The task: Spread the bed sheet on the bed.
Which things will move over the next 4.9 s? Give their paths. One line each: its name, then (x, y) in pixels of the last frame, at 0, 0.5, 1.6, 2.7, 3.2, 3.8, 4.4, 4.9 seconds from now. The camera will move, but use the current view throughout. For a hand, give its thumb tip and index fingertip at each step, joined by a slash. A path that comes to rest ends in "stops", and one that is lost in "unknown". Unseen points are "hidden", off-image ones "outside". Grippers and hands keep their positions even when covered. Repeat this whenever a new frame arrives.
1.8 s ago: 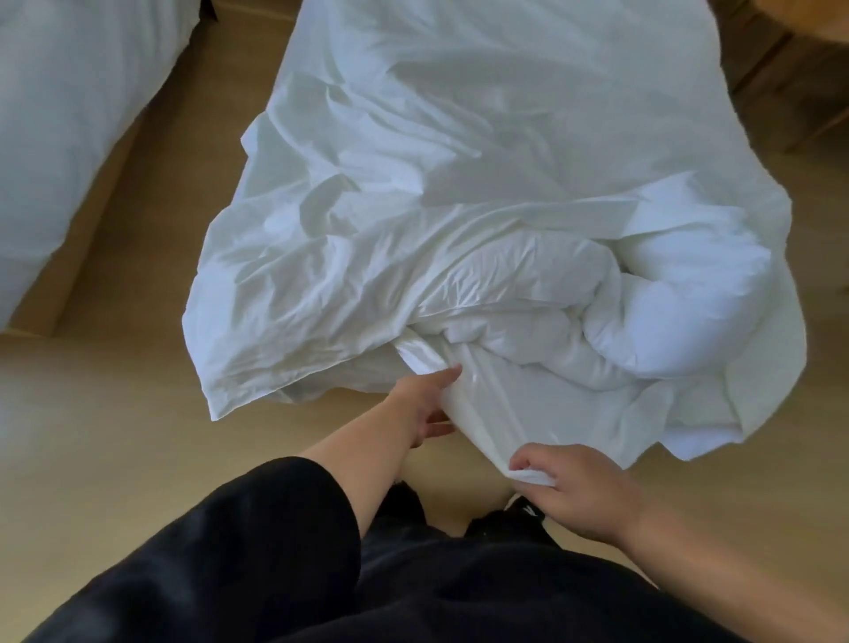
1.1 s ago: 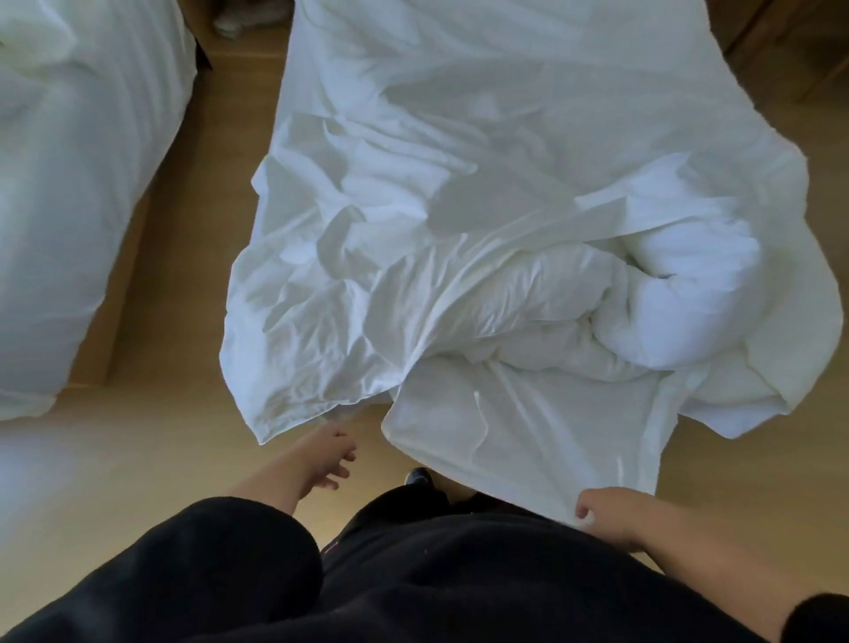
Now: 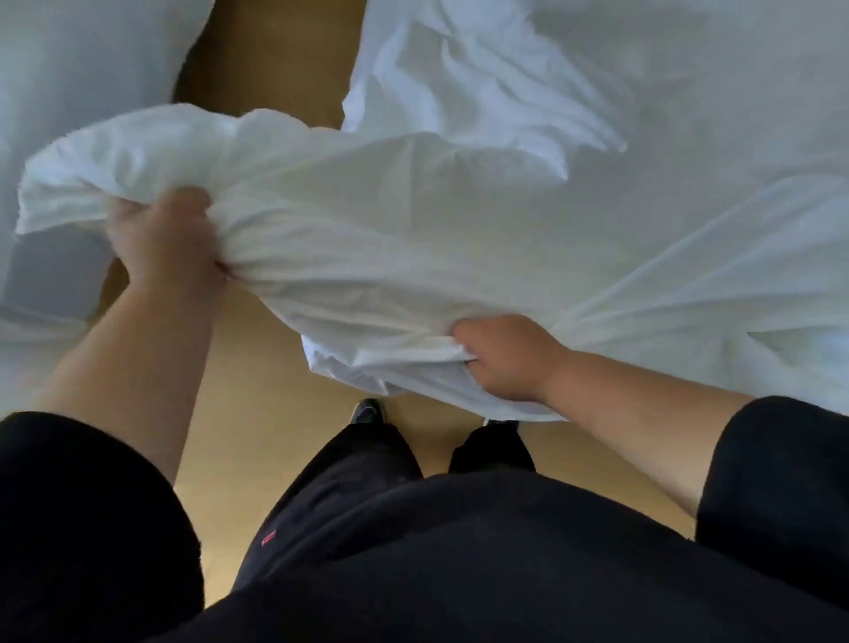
white duvet in its cover sheet: (544, 212) (611, 194) (611, 194) (617, 175) (680, 162) (731, 215) (696, 194) (696, 176)
left hand: (211, 207)/(191, 184) (356, 339)/(335, 342) outside outside outside outside outside outside
right hand: (469, 355)/(468, 352) (517, 413)/(513, 392) outside outside outside outside outside outside/(844, 480)

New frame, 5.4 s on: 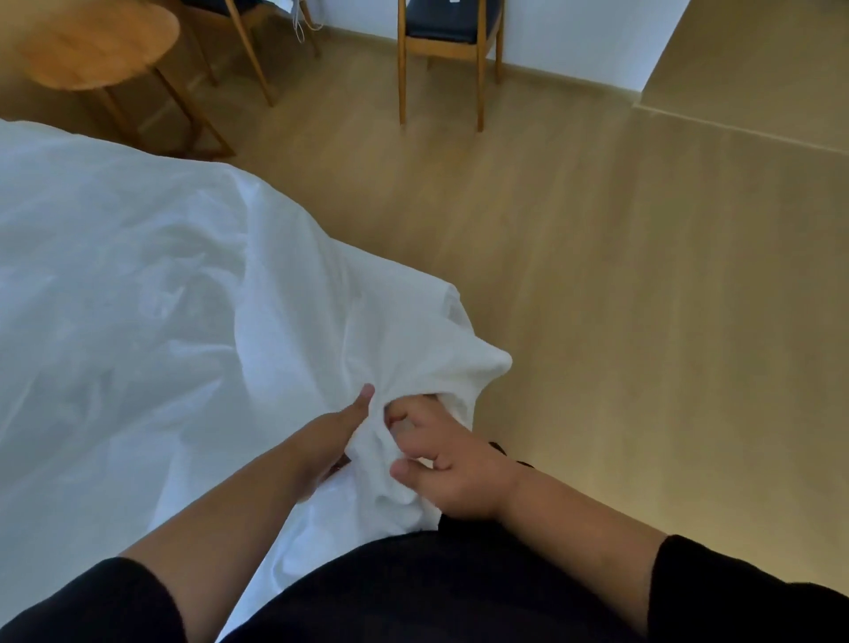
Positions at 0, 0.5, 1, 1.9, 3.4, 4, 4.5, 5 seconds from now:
white duvet in its cover sheet: (199, 345) (192, 349) (205, 347) (168, 382) (62, 275) outside outside outside
left hand: (378, 383)/(396, 426) (358, 402)/(374, 404) (342, 447)/(328, 446) (323, 424)/(330, 444) (361, 326)/(342, 340) (315, 236)/(319, 243) (294, 267)/(285, 239) (248, 272)/(253, 290)
right hand: (390, 461)/(396, 471) (426, 445)/(409, 449) (436, 418)/(423, 423) (403, 472)/(378, 452) (382, 167)/(369, 188) (306, 160)/(308, 214) (304, 266)/(299, 274) (303, 276)/(315, 299)

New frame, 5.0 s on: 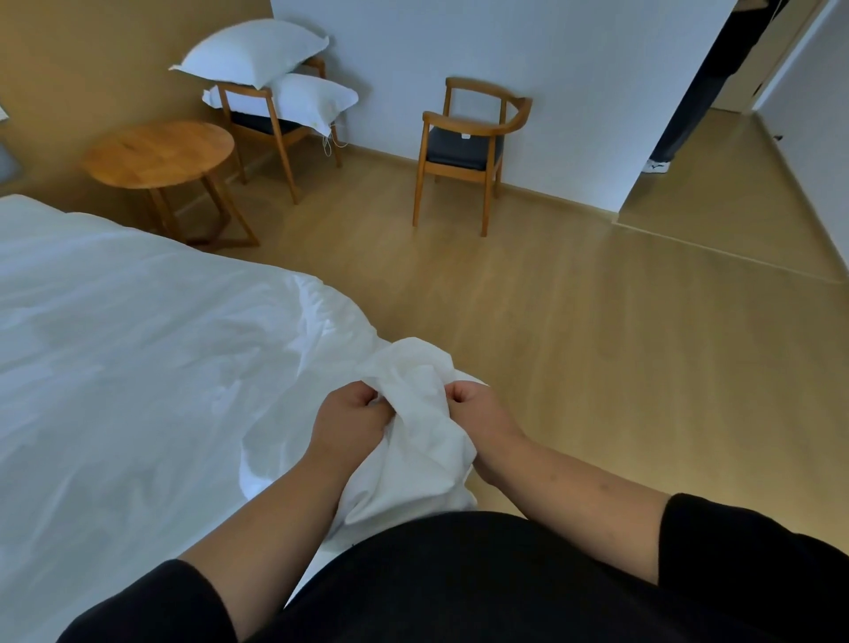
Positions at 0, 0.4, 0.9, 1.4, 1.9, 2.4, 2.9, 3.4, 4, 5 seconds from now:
white duvet in its cover sheet: (179, 398) (178, 398) (183, 387) (167, 400) (159, 411) (174, 395) (198, 393) (167, 396) (151, 398) (221, 379)
left hand: (388, 397)/(388, 412) (372, 390)/(369, 413) (367, 356)/(379, 364) (388, 382)/(377, 404) (391, 416)/(400, 426) (401, 420)/(369, 441) (390, 369)/(394, 379) (376, 384)/(376, 384) (376, 398)/(361, 382) (386, 356)/(382, 365)
right hand: (430, 399)/(437, 420) (464, 374)/(458, 393) (414, 433)/(403, 411) (418, 387)/(412, 398) (415, 370)/(412, 384) (437, 388)/(442, 409) (427, 421)/(409, 466) (420, 398)/(428, 411) (369, 378)/(372, 392) (447, 459)/(453, 469)

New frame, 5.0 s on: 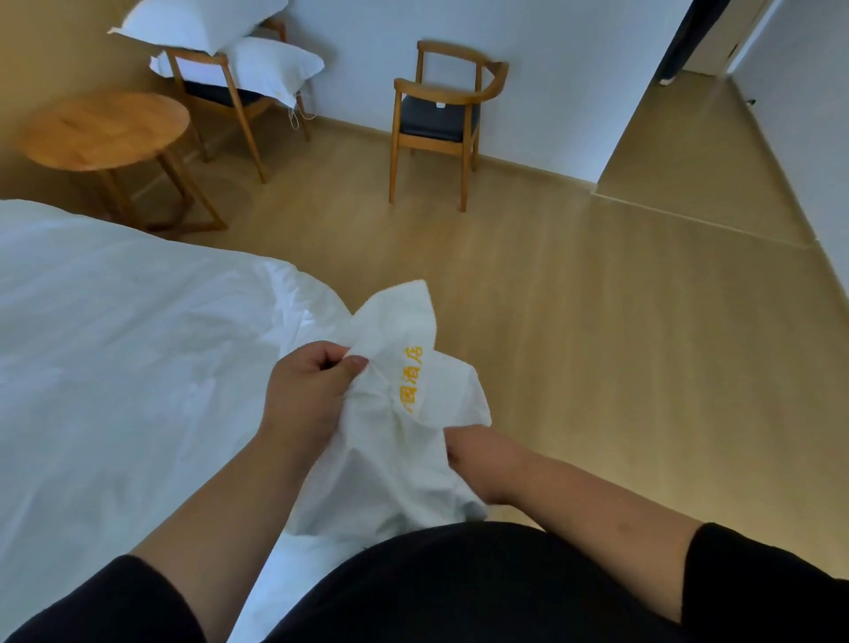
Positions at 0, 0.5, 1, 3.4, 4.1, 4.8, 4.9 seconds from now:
white duvet in its cover sheet: (179, 391) (163, 409) (234, 442) hidden hidden hidden hidden
left hand: (364, 356)/(359, 366) (438, 418)/(440, 393) (442, 506)/(415, 471) unknown
right hand: (433, 456)/(440, 466) (409, 370)/(412, 383) (625, 248)/(626, 252) unknown

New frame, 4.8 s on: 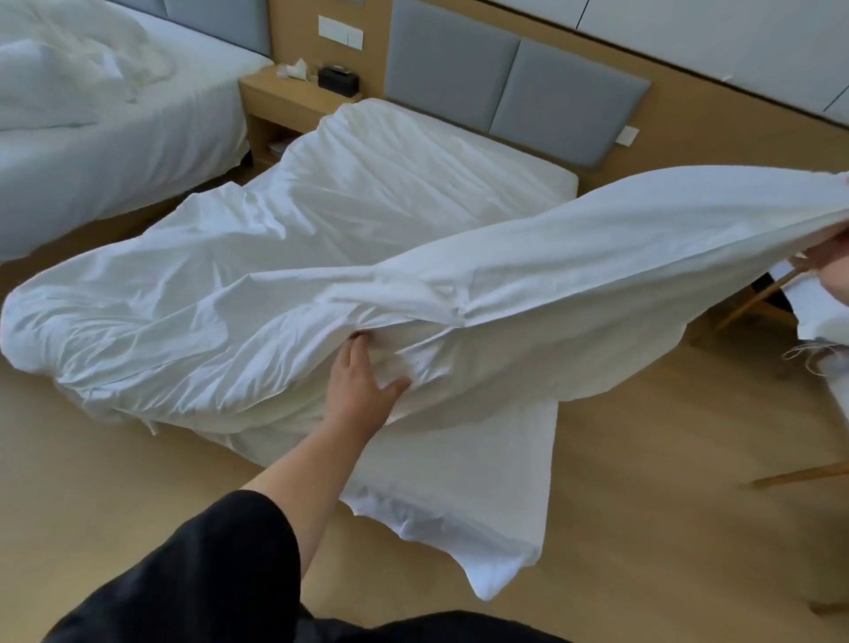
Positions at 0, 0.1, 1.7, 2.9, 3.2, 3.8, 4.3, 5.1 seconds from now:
white duvet in its cover sheet: hidden hidden hidden (418, 308) (418, 308) (418, 308) (418, 308) (507, 364)

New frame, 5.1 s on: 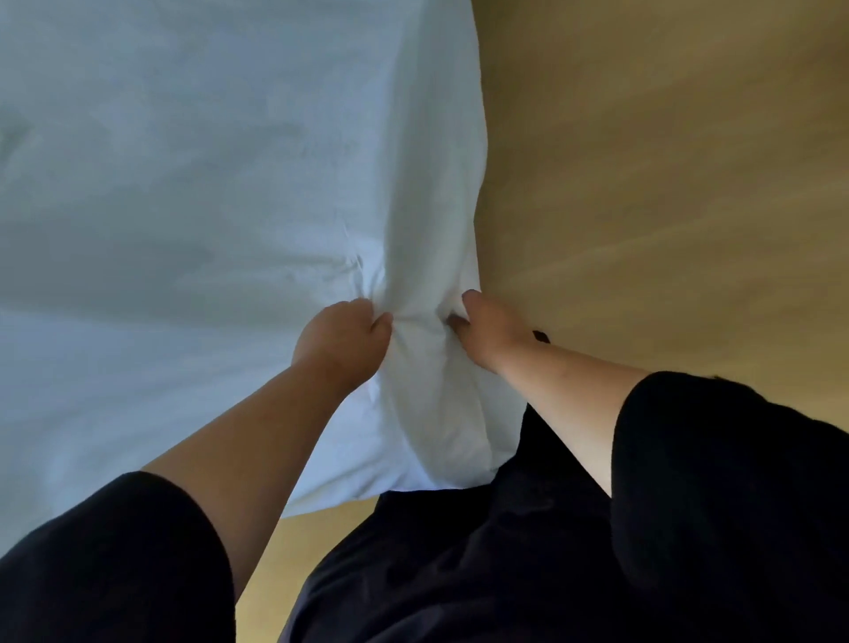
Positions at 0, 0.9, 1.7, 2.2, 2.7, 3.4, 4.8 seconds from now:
white duvet in its cover sheet: (239, 239) (301, 254) (49, 235) (177, 245) outside (185, 233) (179, 247)
left hand: (381, 310)/(359, 337) (407, 292)/(397, 315) (118, 357)/(130, 404) (310, 292)/(310, 307) (240, 336)/(262, 310) (319, 299)/(313, 300) (278, 396)/(289, 371)
right hand: (454, 315)/(469, 319) (488, 300)/(481, 312) (312, 380)/(319, 403) (398, 327)/(388, 337) (278, 389)/(361, 379) (409, 319)/(445, 296) (598, 425)/(592, 437)

